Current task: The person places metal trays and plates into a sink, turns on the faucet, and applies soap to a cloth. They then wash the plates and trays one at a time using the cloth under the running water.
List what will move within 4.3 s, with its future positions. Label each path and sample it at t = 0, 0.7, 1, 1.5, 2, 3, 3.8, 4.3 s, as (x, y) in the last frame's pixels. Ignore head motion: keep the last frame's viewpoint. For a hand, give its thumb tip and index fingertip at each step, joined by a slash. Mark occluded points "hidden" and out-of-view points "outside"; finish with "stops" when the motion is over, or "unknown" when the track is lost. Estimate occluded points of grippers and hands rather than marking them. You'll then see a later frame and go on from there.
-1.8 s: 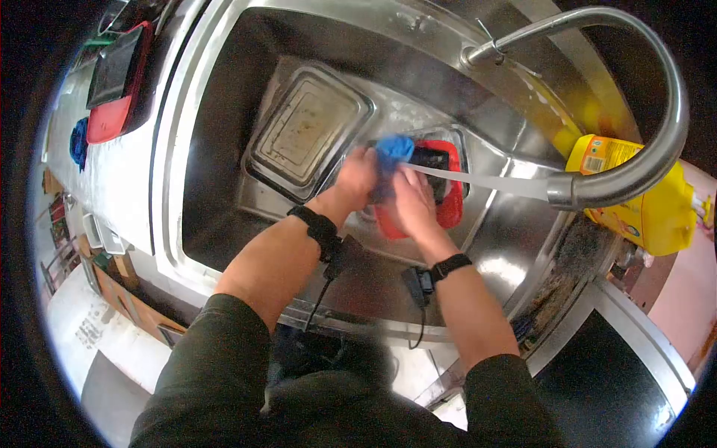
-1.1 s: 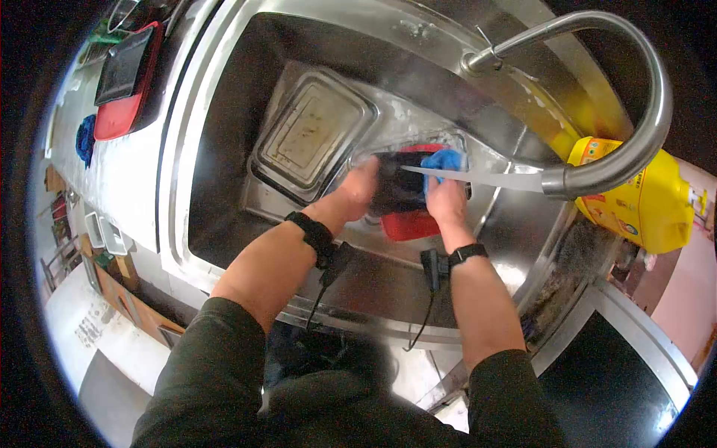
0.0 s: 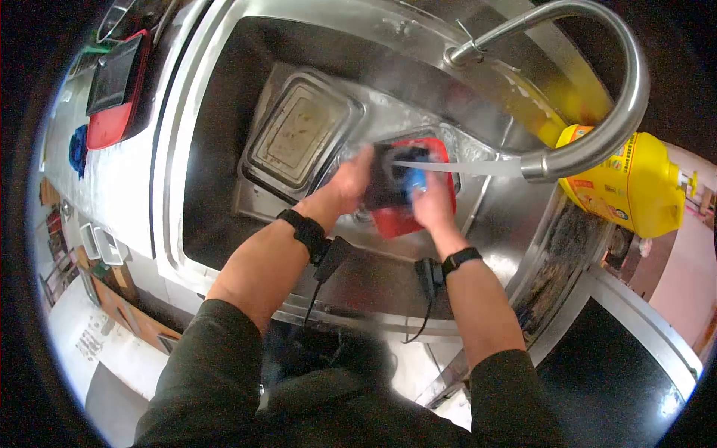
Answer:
black rectangular plate: (394, 176) (412, 178) (397, 187) (388, 173) (401, 171) (389, 171) (421, 204) (419, 195)
light blue cloth: (416, 179) (464, 196) (434, 187) (408, 168) (429, 153) (402, 177) (435, 220) (415, 232)
left hand: (370, 142)/(387, 163) (377, 188)/(399, 164) (356, 192)/(363, 147) (394, 165)/(392, 169) (389, 152)/(401, 162) (397, 191)/(397, 179) (400, 229)/(400, 214) (393, 220)/(398, 203)
right hand: (417, 184)/(424, 165) (470, 185)/(465, 183) (430, 186)/(443, 172) (403, 181)/(407, 161) (422, 154)/(427, 141) (411, 171)/(421, 150) (448, 199)/(447, 185) (421, 212)/(432, 187)

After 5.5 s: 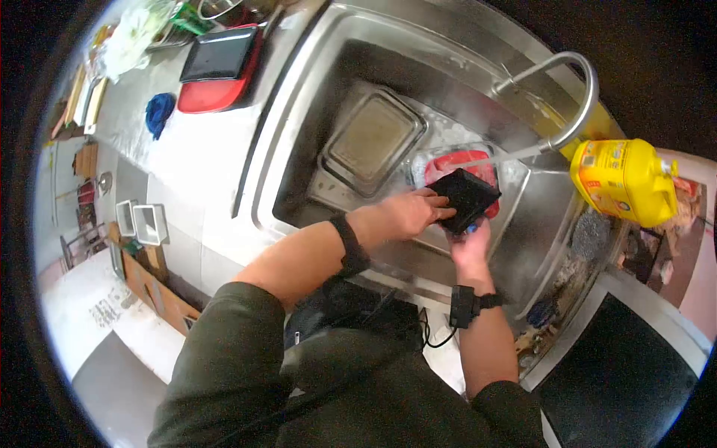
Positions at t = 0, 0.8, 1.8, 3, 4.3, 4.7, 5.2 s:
black rectangular plate: (463, 199) (490, 173) (464, 152) (487, 158) (492, 190) (483, 168) (490, 172)
light blue cloth: (472, 227) (431, 206) stops
left hand: (429, 221)/(451, 207) (450, 191)/(473, 185) (464, 166)/(463, 174) (502, 182)/(501, 160) (506, 176)/(508, 147) (482, 128)/(473, 130) (488, 165)/(486, 159)
right hand: (479, 212)/(469, 203) (492, 194)/(488, 187) (449, 191)/(471, 169) (505, 175)/(496, 165) (499, 201)/(494, 196) (487, 187)/(484, 186) (490, 190)/(485, 187)

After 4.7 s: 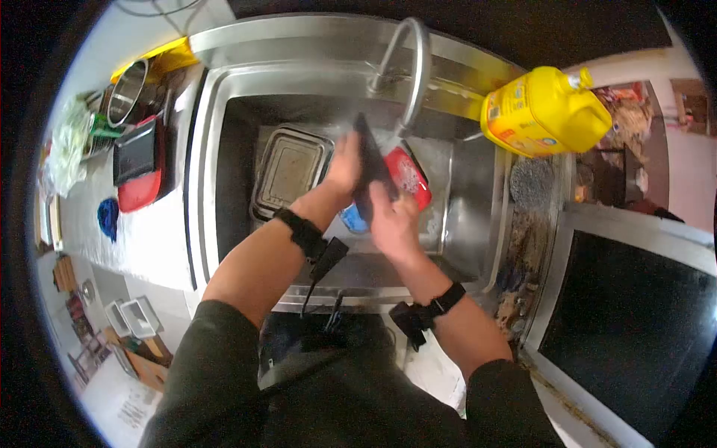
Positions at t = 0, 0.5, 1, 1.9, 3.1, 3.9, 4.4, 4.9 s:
black rectangular plate: (372, 170) (384, 169) (359, 159) (356, 179) (346, 212) (193, 250) (173, 243) (174, 241)
left hand: (357, 133)/(359, 136) (379, 164)/(380, 157) (355, 145)/(344, 144) (348, 177)/(327, 176) (291, 235)/(281, 215) (165, 230)/(168, 223) (146, 224)/(148, 222) (129, 168)/(134, 173)
right hand: (373, 188)/(378, 186) (384, 188)/(384, 186) (363, 194)/(366, 188) (386, 195)/(377, 192) (380, 216)/(393, 208) (317, 222)/(323, 220) (299, 214)/(318, 209) (276, 240)/(296, 237)

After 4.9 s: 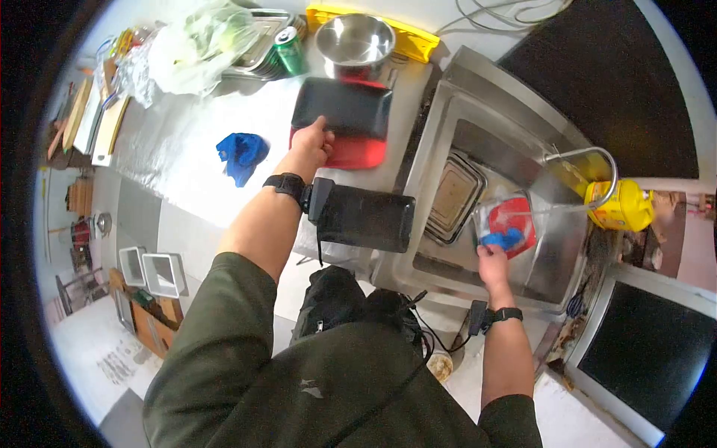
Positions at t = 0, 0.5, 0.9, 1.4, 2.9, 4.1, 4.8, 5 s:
black rectangular plate: (342, 109) (339, 105) (462, 172) (503, 221) (505, 226) (505, 224) (508, 219) (515, 212)
light blue cloth: (502, 239) (502, 239) (508, 242) (518, 245) (514, 227) (516, 209) stops
left hand: (323, 117)/(325, 126) (316, 110)/(314, 108) (442, 158)/(439, 155) (494, 212)/(486, 210) (494, 229)/(491, 218) (497, 217)/(494, 219) (500, 213)/(501, 214) (500, 211)/(502, 217)
right hand: (480, 245)/(487, 247) (502, 261)/(508, 260) (505, 255)/(506, 243) (519, 251)/(516, 249) (516, 230)/(516, 227) (517, 217)/(517, 207) (513, 209)/(517, 202) (511, 216)/(511, 210)

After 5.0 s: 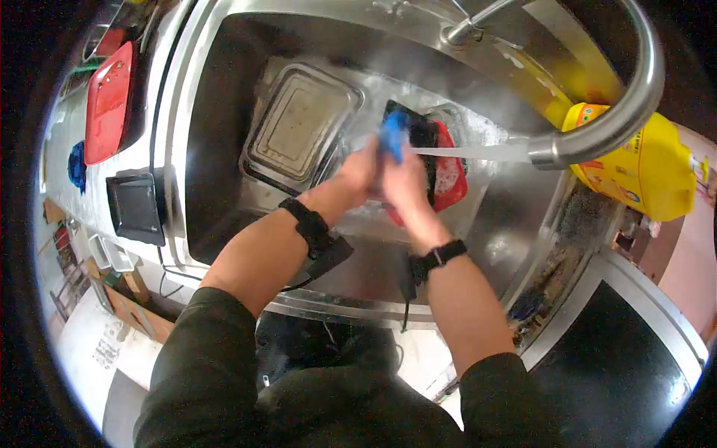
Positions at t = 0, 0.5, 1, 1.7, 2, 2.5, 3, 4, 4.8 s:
black rectangular plate: (412, 146) (397, 170) (406, 163) (406, 161) (395, 156) (396, 171) (390, 172) (390, 178) (386, 149)
light blue cloth: (393, 134) (423, 127) (420, 166) (430, 194) (431, 188) (434, 145) (389, 157) (406, 140) (423, 168)
left hand: (376, 145)/(389, 154) (375, 160)/(379, 148) (397, 163)/(396, 147) (383, 160)/(387, 163) (376, 151)/(379, 149) (380, 182)/(381, 173) (389, 192)/(389, 172) (385, 181)/(381, 172) (384, 172)/(390, 162)
right hand: (388, 156)/(397, 143) (408, 136)/(421, 129) (420, 158)/(427, 147) (443, 156)/(438, 149) (442, 173)/(441, 166) (445, 132)/(441, 133) (384, 157)/(397, 133) (401, 145)/(417, 132) (422, 164)/(434, 154)

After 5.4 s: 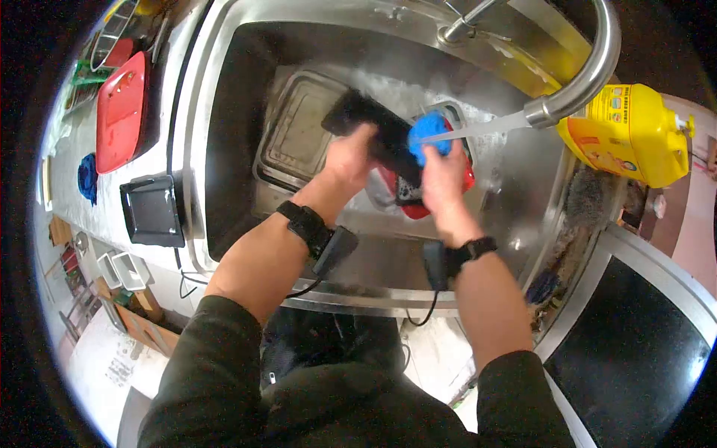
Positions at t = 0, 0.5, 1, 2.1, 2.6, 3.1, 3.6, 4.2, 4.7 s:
black rectangular plate: (375, 134) (392, 165) (393, 171) (409, 167) (394, 158) (387, 164) (389, 173) (388, 162) (389, 177)
light blue cloth: (430, 136) (437, 154) (413, 181) (430, 136) (402, 157) (384, 173) (386, 144) (374, 160) (394, 145)
left hand: (372, 125)/(379, 127) (385, 156)/(389, 157) (393, 149)/(396, 158) (373, 138)/(384, 154) (363, 133)/(372, 147) (363, 139)/(371, 151) (373, 136)/(386, 152) (365, 130)/(371, 152) (374, 137)/(379, 158)
right hand: (424, 146)/(438, 131) (433, 150)/(436, 142) (404, 199)/(416, 165) (435, 133)/(441, 116) (410, 174)/(408, 150) (390, 172)/(395, 149) (390, 152)/(398, 136) (380, 179)/(377, 156) (390, 154)/(397, 143)

